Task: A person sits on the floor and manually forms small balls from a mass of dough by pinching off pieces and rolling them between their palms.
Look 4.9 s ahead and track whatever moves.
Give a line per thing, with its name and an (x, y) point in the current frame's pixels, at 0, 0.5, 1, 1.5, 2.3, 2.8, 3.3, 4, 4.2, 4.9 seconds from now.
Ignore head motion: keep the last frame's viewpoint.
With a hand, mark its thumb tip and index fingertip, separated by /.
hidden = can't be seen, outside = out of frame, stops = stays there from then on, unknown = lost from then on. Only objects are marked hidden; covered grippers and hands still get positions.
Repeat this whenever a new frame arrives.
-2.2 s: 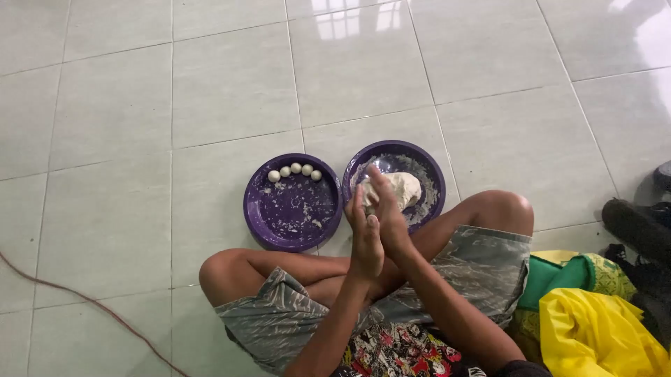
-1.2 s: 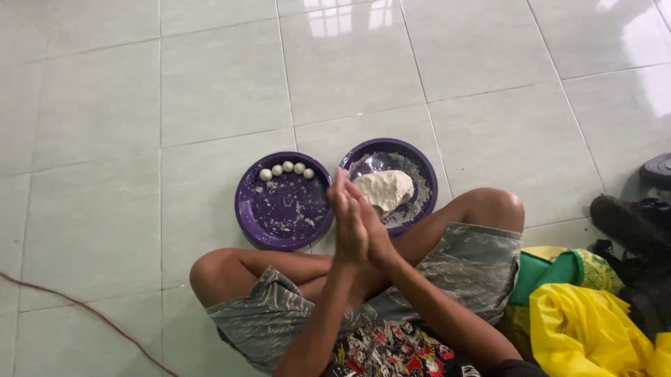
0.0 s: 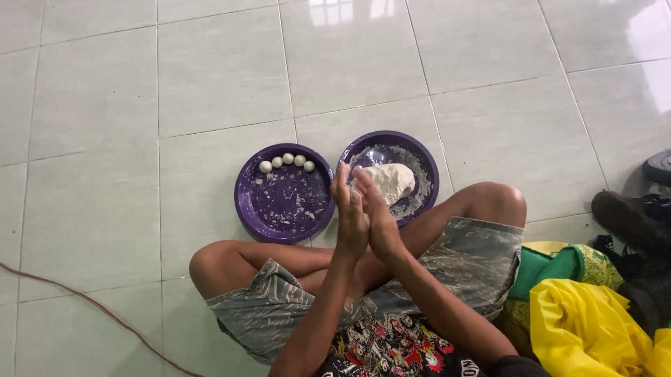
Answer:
left hand: (355, 194)/(346, 166) (366, 202)/(354, 176) (368, 199)/(354, 165) (360, 197)/(345, 168) (353, 196)/(343, 165) (359, 204)/(347, 174) (366, 206)/(354, 178) (346, 205)/(338, 172) (343, 202)/(351, 178) (349, 207)/(334, 178)

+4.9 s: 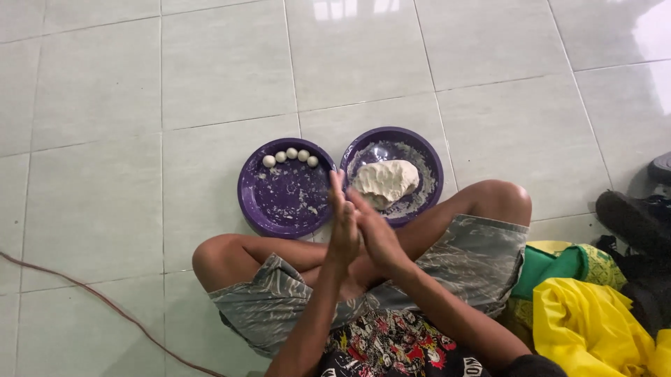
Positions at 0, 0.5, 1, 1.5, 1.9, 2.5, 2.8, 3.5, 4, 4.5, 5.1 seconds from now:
small white dough ball: hidden (363, 212) (358, 229) (362, 226) (365, 225) (364, 227) (363, 226) (361, 218) (361, 216) (358, 227) (350, 223)
left hand: (350, 203)/(335, 173) (350, 206)/(337, 172) (335, 209)/(328, 170) (343, 205)/(336, 168) (352, 212)/(345, 178) (346, 207)/(339, 173) (348, 213)/(340, 180) (349, 213)/(340, 180) (346, 216)/(337, 180) (339, 210)/(331, 172) (337, 207)/(326, 176)
right hand: (351, 208)/(345, 182) (368, 191)/(355, 172) (355, 193)/(355, 193) (364, 207)/(353, 191) (357, 198)/(352, 181) (352, 212)/(354, 183) (368, 199)/(356, 185) (374, 191)/(365, 170) (367, 195)/(360, 175) (356, 207)/(347, 187) (341, 207)/(329, 186)

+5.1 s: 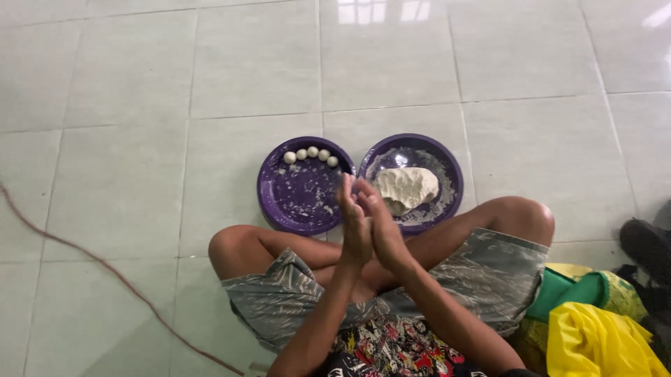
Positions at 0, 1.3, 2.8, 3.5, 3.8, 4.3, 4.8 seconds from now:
left hand: (357, 206)/(348, 174) (370, 207)/(358, 176) (360, 204)/(354, 172) (368, 201)/(358, 168) (360, 201)/(352, 169) (345, 200)/(337, 168) (356, 196)/(341, 166)
right hand: (362, 206)/(351, 184) (387, 197)/(376, 174) (384, 194)/(370, 173) (382, 202)/(371, 181) (379, 201)/(368, 179) (355, 198)/(342, 175) (365, 189)/(351, 173)

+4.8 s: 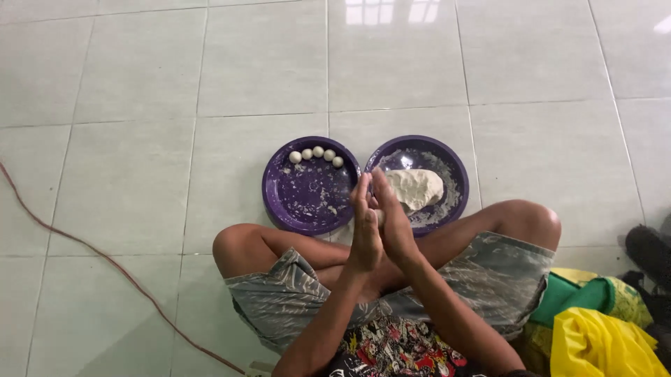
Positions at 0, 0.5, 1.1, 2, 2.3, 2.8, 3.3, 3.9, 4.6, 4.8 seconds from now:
small white dough ball: (379, 218) (375, 215) (371, 211) hidden hidden (337, 207) (343, 171) stops
left hand: (360, 195)/(346, 164) (366, 191)/(361, 164) (352, 198)/(357, 159) (364, 204)/(359, 177) (355, 205)/(349, 178) (344, 200)/(343, 194) (335, 191)/(324, 176) (357, 198)/(355, 177) (384, 209)/(385, 187) (384, 210)/(385, 188)
right hand: (371, 188)/(357, 171) (372, 191)/(364, 177) (368, 217)/(371, 175) (351, 250)/(349, 212) (353, 222)/(342, 206) (373, 169)/(356, 164) (372, 177)/(359, 171) (378, 200)/(376, 183) (398, 208)/(396, 200) (395, 208)/(388, 195)

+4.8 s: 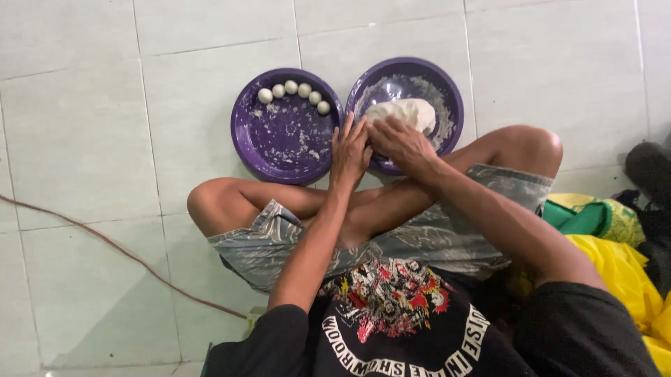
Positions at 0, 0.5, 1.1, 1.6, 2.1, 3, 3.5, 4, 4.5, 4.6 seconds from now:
small white dough piece: hidden hidden hidden hidden hidden (393, 109) (377, 113) (372, 119) (347, 133) (354, 134)
left hand: (369, 146)/(369, 121) (369, 141)/(368, 118) (369, 140)/(368, 119) (360, 141)/(368, 121) (367, 138)/(371, 119) (363, 139)/(368, 120) (367, 130)/(365, 109) (371, 123)/(371, 104) (345, 129)/(354, 120) (347, 130)/(349, 116)
right hand: (380, 144)/(371, 129) (395, 145)/(395, 146) (383, 125)/(379, 122) (378, 143)/(379, 139) (402, 115)/(401, 118) (394, 93)/(388, 94) (389, 102)/(388, 84) (381, 109)/(371, 93) (383, 135)/(383, 135) (377, 144)/(376, 145)

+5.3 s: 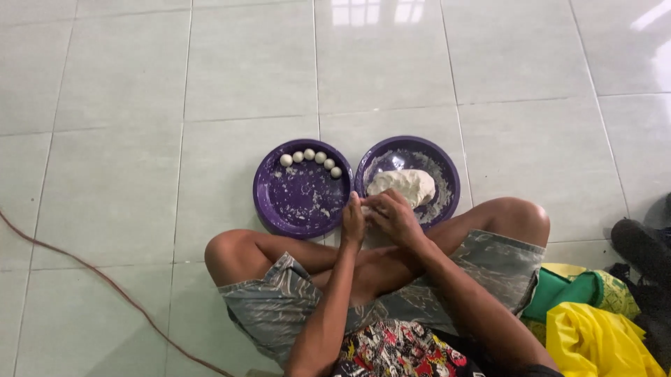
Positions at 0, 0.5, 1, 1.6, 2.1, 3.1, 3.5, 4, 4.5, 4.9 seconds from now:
small white dough piece: (365, 206) (391, 192) hidden hidden hidden hidden (399, 212) hidden hidden hidden
left hand: (354, 192)/(371, 201) (385, 188)/(394, 180) (383, 196)/(376, 174) (390, 191)/(390, 161) (385, 183)/(379, 155) (400, 188)/(398, 153) (406, 192)/(405, 157) (410, 199)/(408, 164) (384, 188)/(378, 155) (381, 191)/(373, 159)
right hand: (371, 212)/(369, 198) (382, 201)/(384, 181) (379, 198)/(382, 178) (396, 191)/(393, 171) (405, 178)/(396, 160) (407, 181)/(390, 163) (412, 175)/(400, 153) (413, 176)/(399, 156) (387, 186)/(373, 165) (393, 175)/(378, 152)

